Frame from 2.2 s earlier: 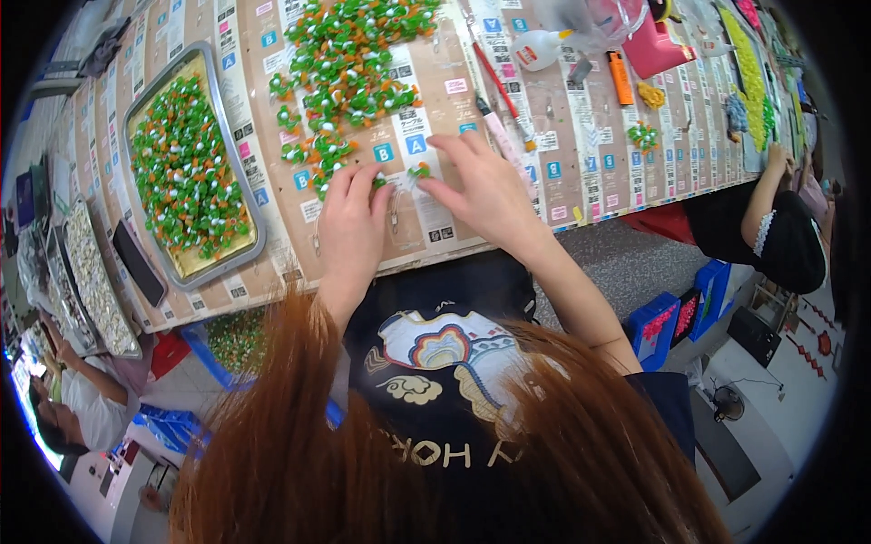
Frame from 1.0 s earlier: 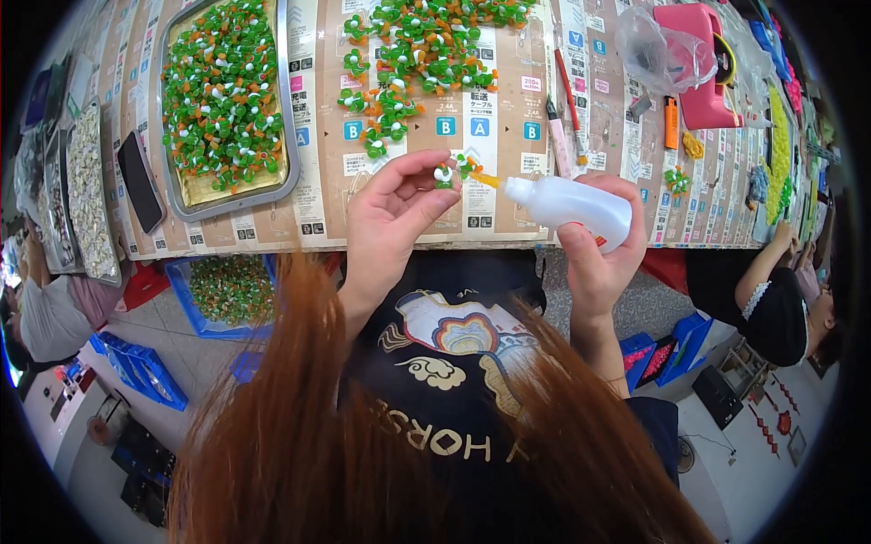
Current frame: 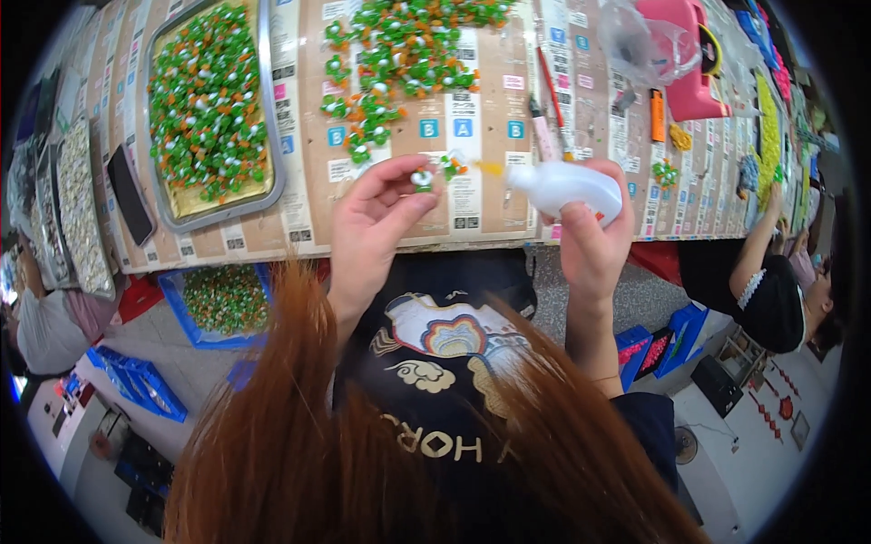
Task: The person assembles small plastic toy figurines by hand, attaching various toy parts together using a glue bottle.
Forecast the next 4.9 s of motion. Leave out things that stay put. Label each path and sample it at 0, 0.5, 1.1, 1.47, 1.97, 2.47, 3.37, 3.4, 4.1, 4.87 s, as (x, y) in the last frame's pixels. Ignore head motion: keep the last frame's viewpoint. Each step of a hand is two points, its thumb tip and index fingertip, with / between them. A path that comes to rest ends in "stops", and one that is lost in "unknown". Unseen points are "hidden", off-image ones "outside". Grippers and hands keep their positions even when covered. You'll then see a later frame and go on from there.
white glue bottle with yellow nozzle: (566, 190) (608, 100) (591, 98) stops
green and white toy part: (423, 180) (375, 181) (377, 197) (394, 192) (411, 197) (416, 208) (422, 216) stops
green and orange toy part: (452, 166) (452, 166) (441, 163) (435, 183) (452, 187) (449, 201) (452, 205) (451, 205) (452, 204) (459, 206)
left hand: (431, 201)/(427, 163) (363, 192)/(370, 158) (359, 198)/(374, 178) (373, 191)/(390, 171) (392, 199)/(403, 177) (403, 214)/(407, 192) (408, 222)/(413, 205) (409, 221)/(414, 205) (407, 218)/(412, 204) (414, 221)/(419, 206)
right hand: (557, 206)/(580, 171) (602, 106)/(617, 92) (452, 169)/(445, 162) (445, 185)/(433, 165) (450, 198)/(444, 175) (439, 217)/(445, 195) (446, 218)/(443, 196) (447, 219)/(443, 196) (442, 218)/(441, 197) (449, 223)/(448, 199)

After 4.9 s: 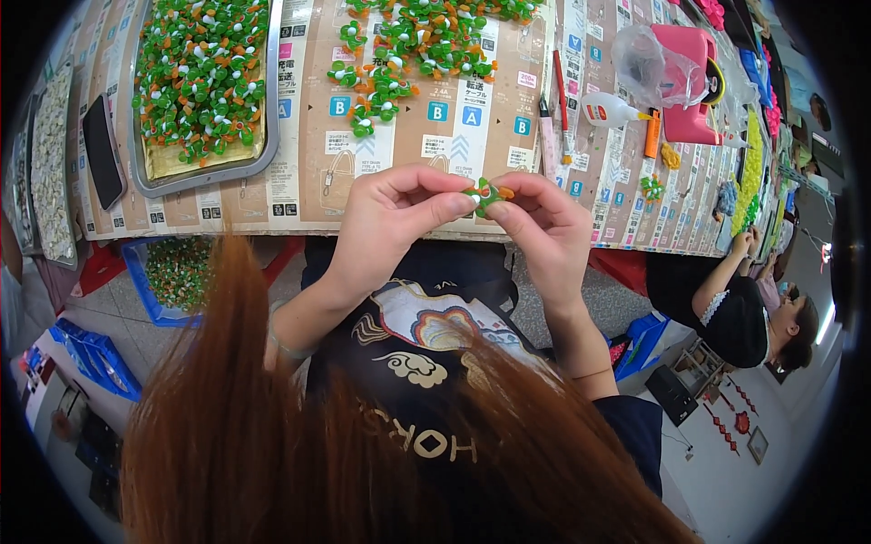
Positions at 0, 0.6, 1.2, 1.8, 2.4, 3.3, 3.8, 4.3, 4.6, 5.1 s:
green and white toy part: (475, 199) (476, 195) (473, 191) (477, 174) (476, 182) (481, 185) (464, 162) (476, 167) (479, 172) (435, 163)
green and orange toy part: (493, 194) (492, 190) (490, 186) (498, 185) (497, 190) (501, 194) (482, 173) (502, 174) (507, 177) (468, 167)
left hand: (460, 203)/(465, 188) (461, 195)/(466, 183) (456, 180)/(466, 171) (468, 190)/(474, 159) (469, 199)/(478, 161) (474, 203)/(482, 167) (453, 173)/(468, 144) (463, 178)/(473, 152) (467, 180)/(473, 159) (431, 175)/(437, 157)
right hand: (494, 210)/(495, 185) (495, 205)/(493, 181) (497, 190)/(497, 170) (523, 168)/(514, 182) (508, 204)/(503, 181) (510, 210)/(505, 190) (487, 200)/(494, 168) (500, 189)/(514, 162) (508, 196)/(511, 169) (475, 192)/(475, 161)

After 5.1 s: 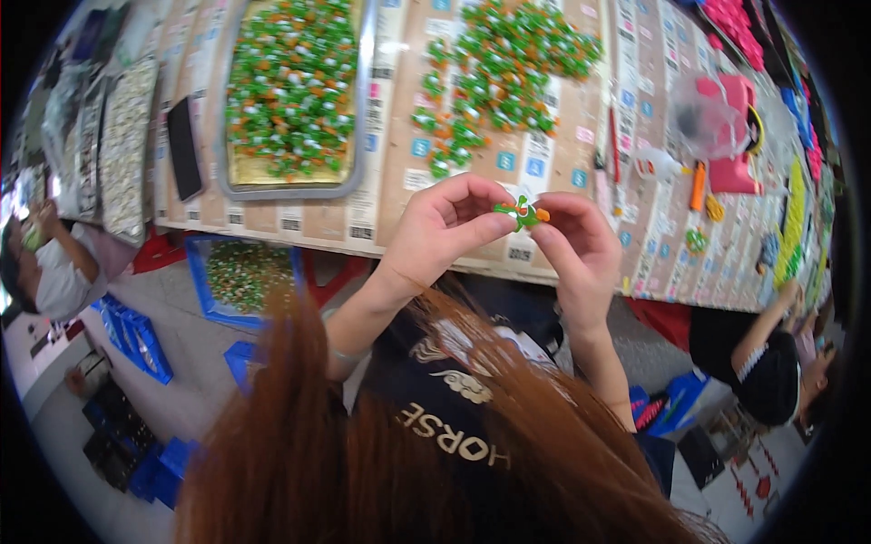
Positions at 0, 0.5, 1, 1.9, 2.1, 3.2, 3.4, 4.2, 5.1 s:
green, white and orange toy figurine: (426, 120) (426, 120) (418, 116) (494, 206) (494, 209) (493, 208) (490, 211) (485, 215) (492, 195)
left hand: (505, 218)/(509, 205) (233, 85)/(218, 74) (336, 153)/(340, 132) (493, 226)/(492, 186) (492, 228)/(495, 192) (498, 225)/(500, 187) (495, 225)/(496, 193) (496, 229)/(499, 193) (506, 201)/(512, 174)
right hand: (534, 234)/(536, 211) (506, 161)/(510, 146) (397, 111)/(401, 100) (543, 194)/(530, 194) (543, 191)/(534, 201) (545, 200)/(531, 209) (548, 202)/(531, 213) (548, 214)/(528, 212) (552, 194)/(543, 170)

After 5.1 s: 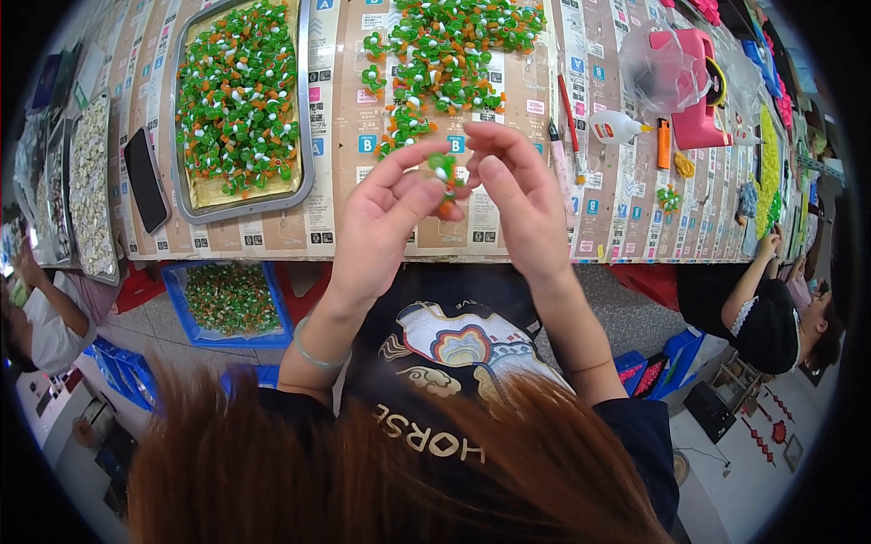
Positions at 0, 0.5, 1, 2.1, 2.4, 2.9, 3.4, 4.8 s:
white glue bottle with yellow nozzle: (615, 126) (615, 126) (628, 134) (545, 200) (545, 201) (549, 201) (634, 143) (621, 143)
green, white and orange toy figurine: (444, 180) (501, 187) (482, 181) (477, 179) (477, 179) (482, 180) (491, 196) (485, 195)
left hand: (432, 182)/(439, 153) (510, 217)/(496, 184) (494, 204)/(473, 197) (486, 202)/(464, 193) (485, 202)/(465, 192) (488, 201)/(470, 190) (489, 215)/(482, 185) (467, 200)/(472, 192)
right hand: (481, 167)/(470, 143) (524, 174)/(510, 165) (631, 146)/(661, 141) (555, 199)/(557, 186) (550, 200)/(554, 187) (554, 202)/(558, 189) (628, 149)/(643, 140) (490, 207)/(490, 190)

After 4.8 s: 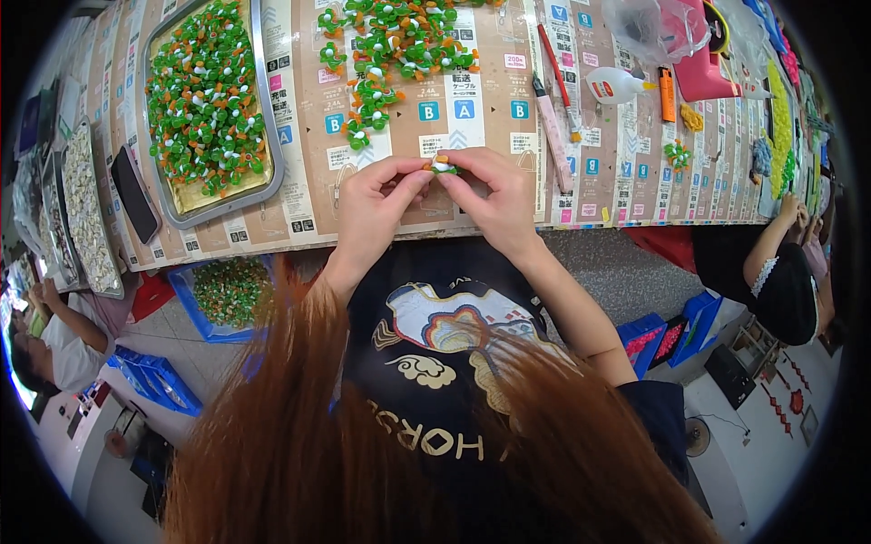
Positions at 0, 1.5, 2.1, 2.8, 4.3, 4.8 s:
green, white and orange toy figurine: (442, 165) (437, 177) (439, 182) (426, 198) (425, 205) (432, 192)
left hand: (422, 173)/(429, 162) (421, 184)/(426, 176) (425, 189)/(430, 183) (414, 215)/(404, 166) (400, 211)/(435, 185) (406, 194)/(435, 176)
right hand: (449, 177)/(447, 158) (443, 184)/(443, 169) (445, 192)/(445, 175) (451, 212)/(450, 192) (449, 219)/(450, 203) (451, 200)/(449, 188)

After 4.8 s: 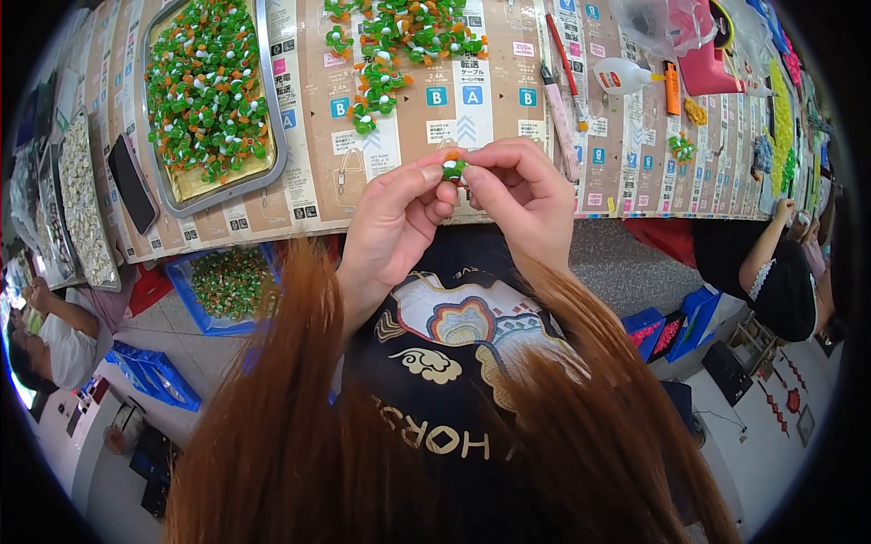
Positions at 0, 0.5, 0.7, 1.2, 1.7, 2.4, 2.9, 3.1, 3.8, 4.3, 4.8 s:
green, white and orange toy figurine: (453, 167) (461, 176) (467, 180) (467, 166) (467, 178) (353, 143) (352, 157) (352, 155) (355, 159) (370, 151) (363, 157)
green, white and orange toy figurine: hidden hidden hidden hidden hidden (440, 68) (426, 123) (424, 119) (373, 159) (387, 136) (382, 142)
green, white and orange toy figurine: hidden hidden hidden (472, 38) (472, 38) (472, 38) (472, 38) (472, 38) (470, 33) (450, 138) (442, 139)
left hand: (425, 169)/(454, 152) (461, 193)/(463, 149) (465, 197)/(467, 151) (433, 174)/(460, 143) (451, 181)/(470, 132) (403, 126)/(391, 92) (415, 144)/(404, 105) (411, 146)/(407, 103) (350, 118)/(371, 113) (423, 145)/(426, 109) (411, 145)/(417, 100)
right hand: (474, 175)/(472, 163) (484, 163)/(464, 140) (487, 165)/(466, 139) (491, 150)/(481, 135) (476, 151)/(469, 140) (464, 54)/(459, 56) (470, 96)/(456, 98) (465, 124)/(454, 113) (465, 37)/(475, 7) (459, 99)/(432, 109) (438, 158)/(450, 91)

